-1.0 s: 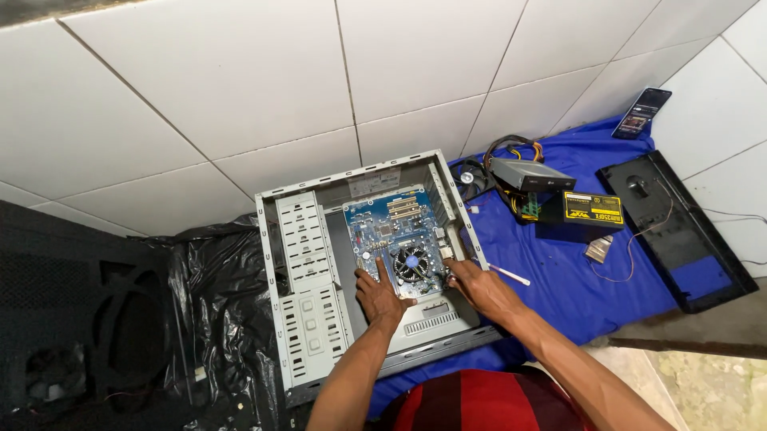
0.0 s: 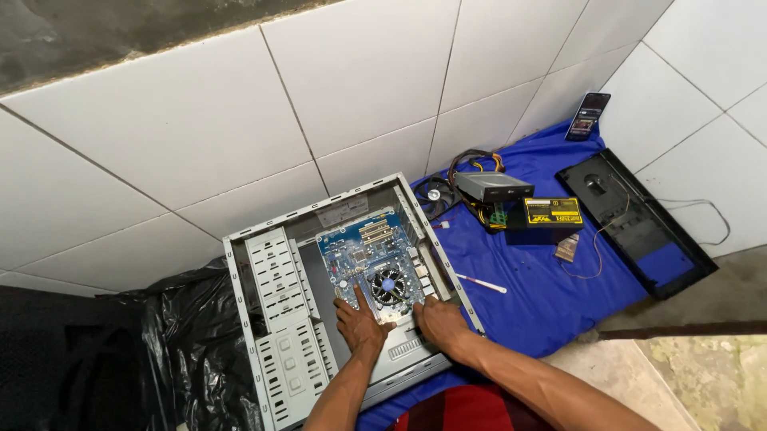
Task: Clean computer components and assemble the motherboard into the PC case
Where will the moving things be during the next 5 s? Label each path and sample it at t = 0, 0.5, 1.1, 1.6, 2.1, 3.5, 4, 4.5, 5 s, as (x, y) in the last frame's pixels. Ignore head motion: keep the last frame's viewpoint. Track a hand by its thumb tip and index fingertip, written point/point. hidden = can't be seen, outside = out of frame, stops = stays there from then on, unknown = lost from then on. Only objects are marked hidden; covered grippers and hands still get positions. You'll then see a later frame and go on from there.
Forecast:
red-handled screwdriver: (418, 305) (407, 306) (409, 297) (420, 295) (421, 292) (402, 306) (399, 307) (403, 287) (404, 295)
left hand: (395, 326)/(354, 287) (397, 324)/(354, 287) (398, 323)/(354, 287) (397, 325)/(353, 287) (396, 327)/(353, 288) (376, 324)/(350, 290) (378, 325)/(360, 290) (416, 292)/(423, 293) (415, 307)/(414, 317)
right hand: (424, 314)/(425, 313) (424, 308)/(427, 313) (422, 309)/(424, 299) (433, 302)/(431, 302) (434, 303)/(432, 304) (407, 320)/(422, 317) (417, 314)/(415, 312) (417, 308)/(411, 284) (419, 308)/(422, 297)

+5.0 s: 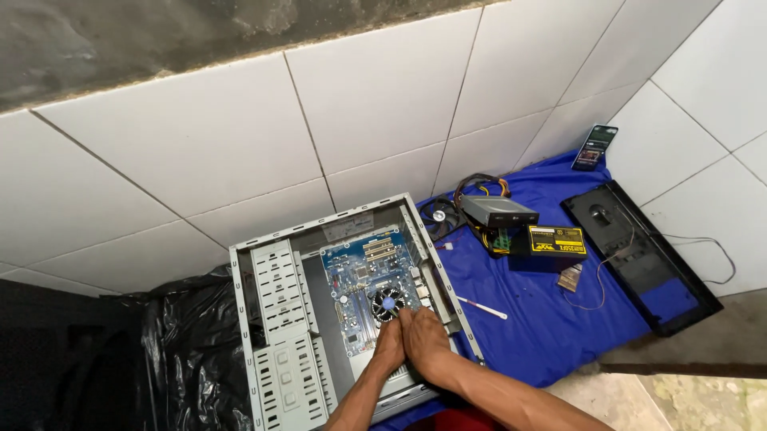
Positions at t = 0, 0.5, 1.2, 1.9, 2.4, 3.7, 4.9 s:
red-handled screwdriver: (400, 311) (403, 321) (399, 318) (367, 246) (350, 233) (329, 228) hidden
left hand: (410, 324)/(409, 334) (412, 325)/(416, 334) (409, 332)/(409, 342) (349, 296)/(327, 286) (350, 300)/(328, 289) (348, 286)/(331, 275) (338, 235)/(343, 237)
right hand: (414, 325)/(417, 314) (413, 333)/(421, 325) (416, 331)/(420, 328) (374, 251)/(378, 238) (358, 235)/(361, 227) (325, 228)/(346, 236) (338, 227)/(344, 233)

